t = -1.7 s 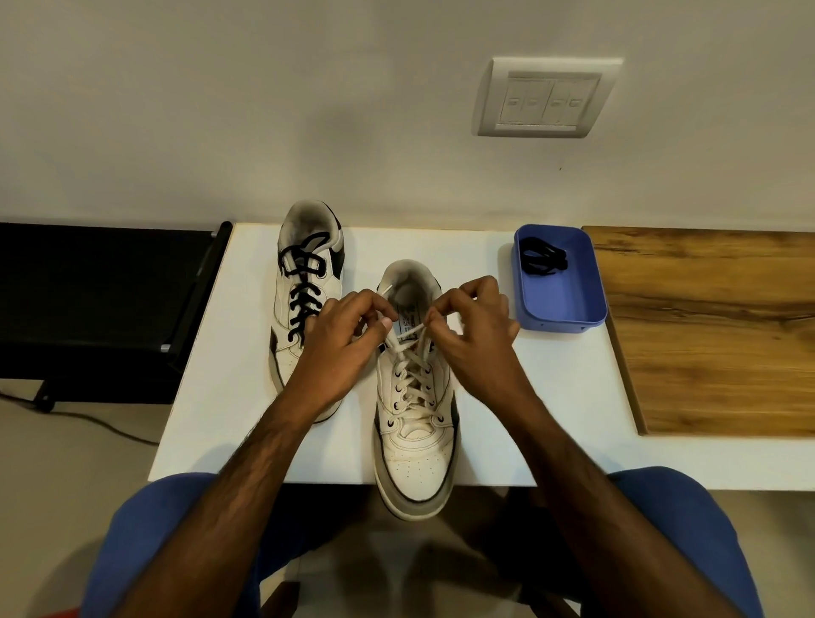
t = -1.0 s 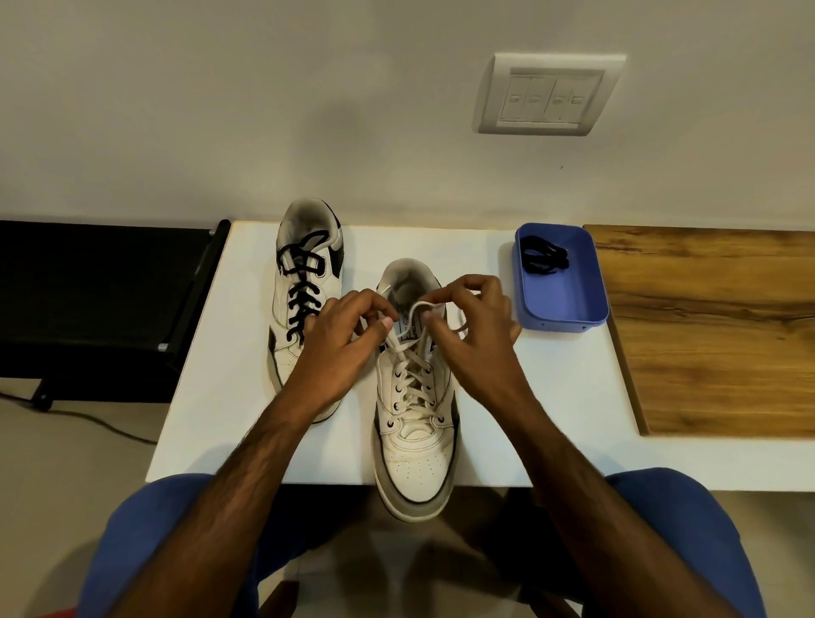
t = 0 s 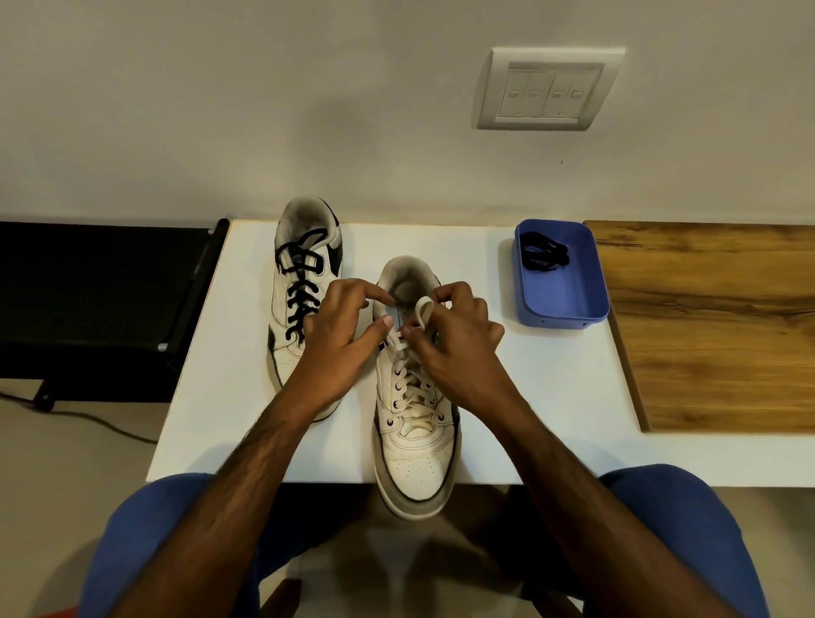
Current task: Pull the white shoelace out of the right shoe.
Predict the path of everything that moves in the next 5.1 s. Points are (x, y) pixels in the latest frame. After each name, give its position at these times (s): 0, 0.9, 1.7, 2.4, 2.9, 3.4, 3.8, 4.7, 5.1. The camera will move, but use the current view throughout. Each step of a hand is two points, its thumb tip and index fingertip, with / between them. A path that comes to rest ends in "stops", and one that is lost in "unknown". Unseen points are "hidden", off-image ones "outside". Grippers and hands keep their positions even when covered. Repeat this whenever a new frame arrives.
white shoelace: (410, 372) (429, 367) (425, 367) (423, 363) (426, 368) (427, 366) (424, 364) (425, 369) (431, 364)
left hand: (388, 314)/(393, 302) (416, 341)/(418, 333) (417, 337)/(410, 332) (391, 310)/(392, 309) (421, 335)/(416, 330) (425, 331)/(419, 323) (391, 310)/(392, 308) (413, 334)/(413, 319) (418, 337)/(419, 328)
right hand: (407, 327)/(408, 329) (473, 362)/(496, 366) (445, 324)/(425, 315) (448, 327)/(431, 314) (444, 328)/(429, 315) (446, 327)/(431, 314) (446, 327)/(431, 314) (462, 324)/(449, 305) (474, 339)/(472, 341)

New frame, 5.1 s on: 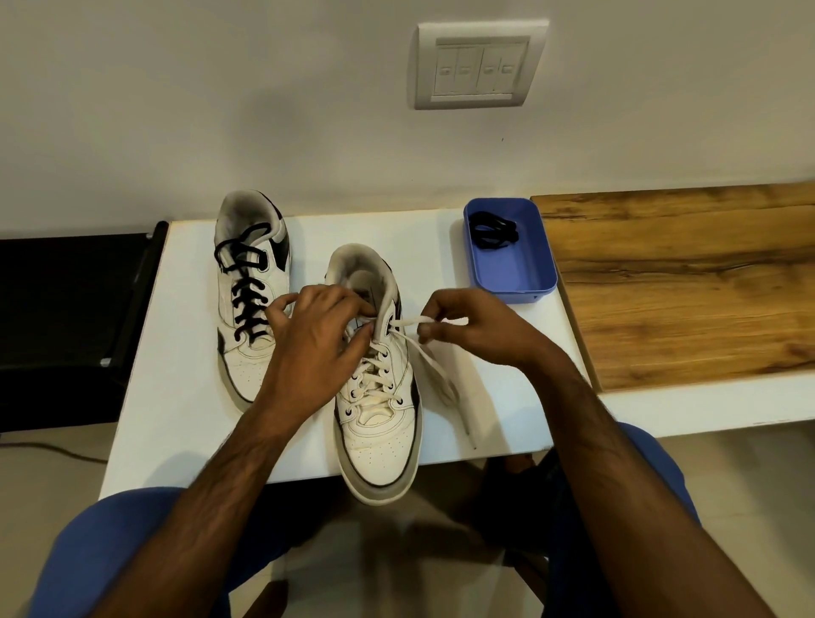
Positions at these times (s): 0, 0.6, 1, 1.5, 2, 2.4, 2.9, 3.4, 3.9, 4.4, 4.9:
white shoelace: (386, 350) (381, 352) (379, 353) (376, 353) (370, 353) (367, 358) (367, 370) stops
left hand: (368, 324)/(369, 315) (348, 311)/(343, 306) (368, 325)/(362, 313) (356, 313)/(354, 305) (303, 284)/(309, 287) (286, 318)/(289, 315) (334, 302)/(321, 284) (335, 302)/(330, 285) (334, 302)/(326, 296) stops
right hand: (425, 322)/(424, 324) (410, 334)/(380, 306) (409, 334)/(379, 305) (412, 335)/(382, 305) (413, 332)/(382, 304) (389, 319)/(372, 303) (357, 336)/(356, 326) (370, 330)/(379, 325) (358, 329)/(363, 322) (353, 333)/(355, 323) (361, 325)/(358, 312)

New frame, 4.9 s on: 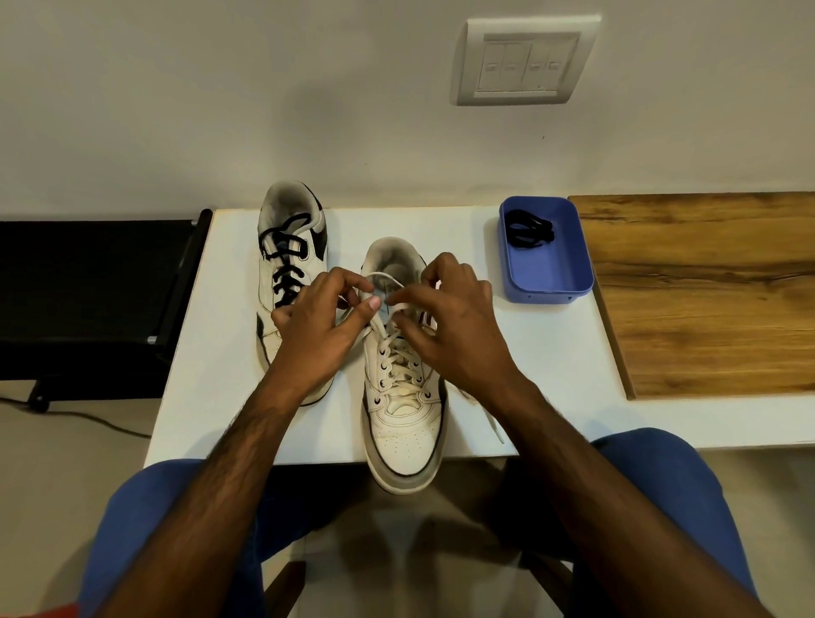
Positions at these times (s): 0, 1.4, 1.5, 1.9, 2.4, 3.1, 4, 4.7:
left hand: (372, 294)/(369, 288) (374, 295)/(369, 289) (375, 295)/(370, 289) (374, 295)/(369, 288) (375, 294)/(370, 287) (374, 296)/(370, 289) (400, 331)/(401, 318) (406, 326)/(401, 318)
right hand: (397, 316)/(395, 303) (419, 302)/(419, 295) (420, 302)/(416, 293) (402, 319)/(400, 311) (391, 324)/(390, 318) (422, 296)/(421, 290) (411, 287)/(433, 313) (428, 293)/(434, 316)

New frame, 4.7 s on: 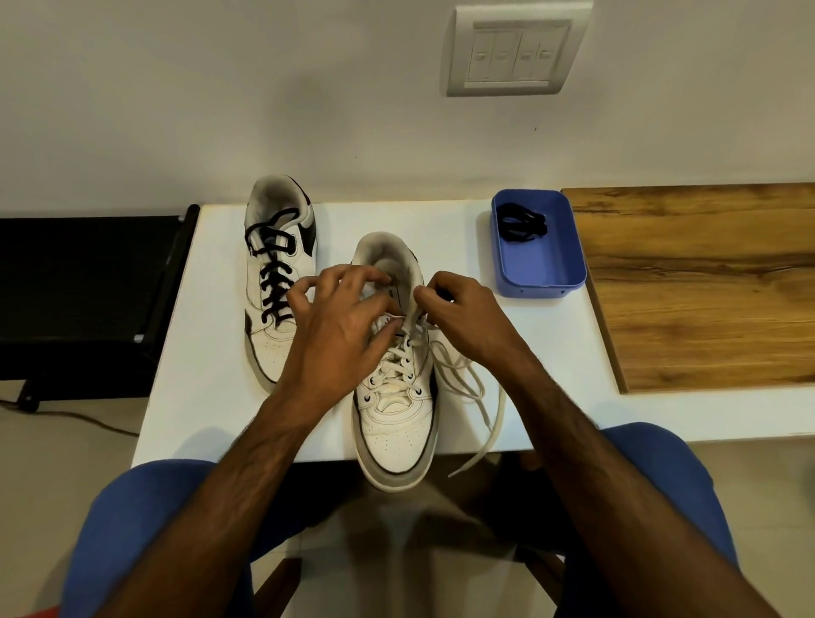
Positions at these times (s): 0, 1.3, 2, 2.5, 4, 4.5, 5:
white shoelace: (402, 357) (397, 355) (395, 356) (395, 357) (393, 357) (390, 366) (387, 369)
left hand: (395, 322)/(391, 314) (367, 299)/(362, 303) (363, 293)/(366, 291) (358, 283)/(362, 300) (328, 282)/(323, 293) (346, 333)/(302, 381) (373, 305)/(374, 286)
right hand: (417, 289)/(425, 311) (419, 287)/(426, 309) (420, 287)/(429, 309) (419, 287)/(427, 309) (419, 287)/(426, 311) (395, 336)/(390, 326) (386, 339)/(391, 331)

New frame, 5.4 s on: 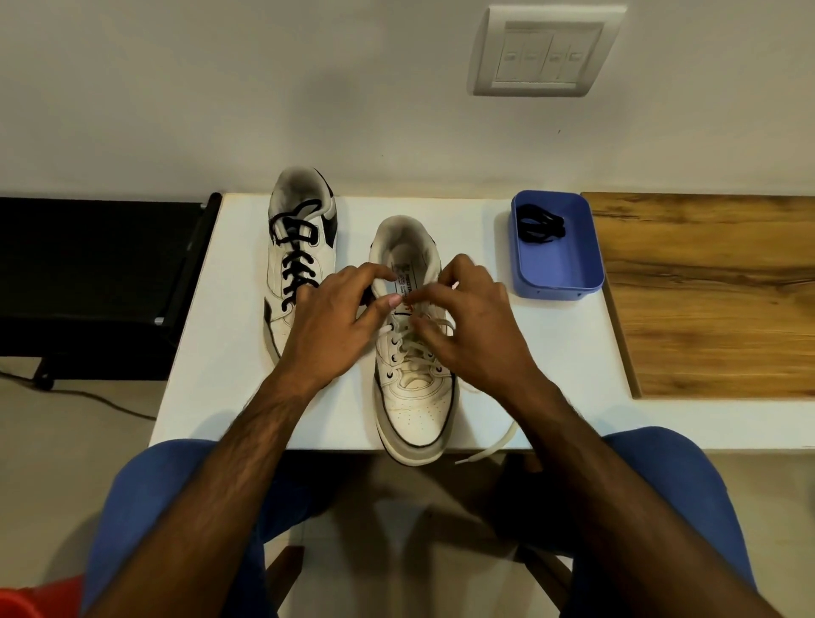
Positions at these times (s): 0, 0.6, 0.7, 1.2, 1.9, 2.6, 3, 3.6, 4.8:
left hand: (394, 289)/(395, 274) (391, 289)/(394, 273) (391, 288)/(394, 272) (391, 290)/(394, 272) (389, 288)/(394, 272) (390, 288)/(394, 273) (390, 288)/(394, 272) (390, 287)/(394, 273) (407, 314)/(401, 302)
right hand: (412, 318)/(410, 305) (413, 316)/(411, 304) (402, 323)/(405, 315) (411, 319)/(412, 302) (403, 324)/(402, 314) (408, 320)/(416, 312) (406, 322)/(406, 310) (405, 323)/(405, 311) (462, 316)/(473, 343)

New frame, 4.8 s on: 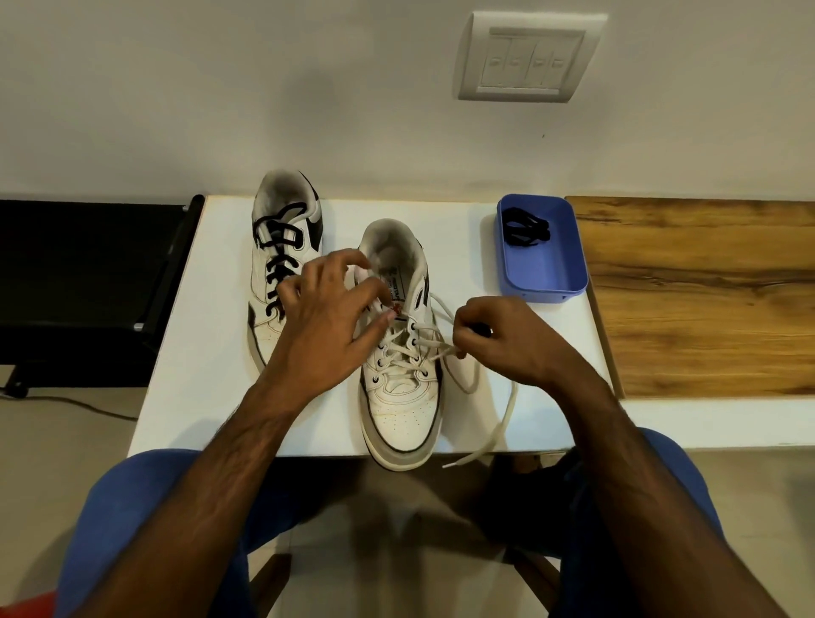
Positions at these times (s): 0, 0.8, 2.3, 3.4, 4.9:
left hand: (393, 319)/(387, 306) (402, 330)/(394, 318) (373, 299)/(368, 297) (390, 314)/(387, 308) (403, 329)/(401, 315)
right hand: (448, 320)/(459, 347) (434, 292)/(433, 318) stops

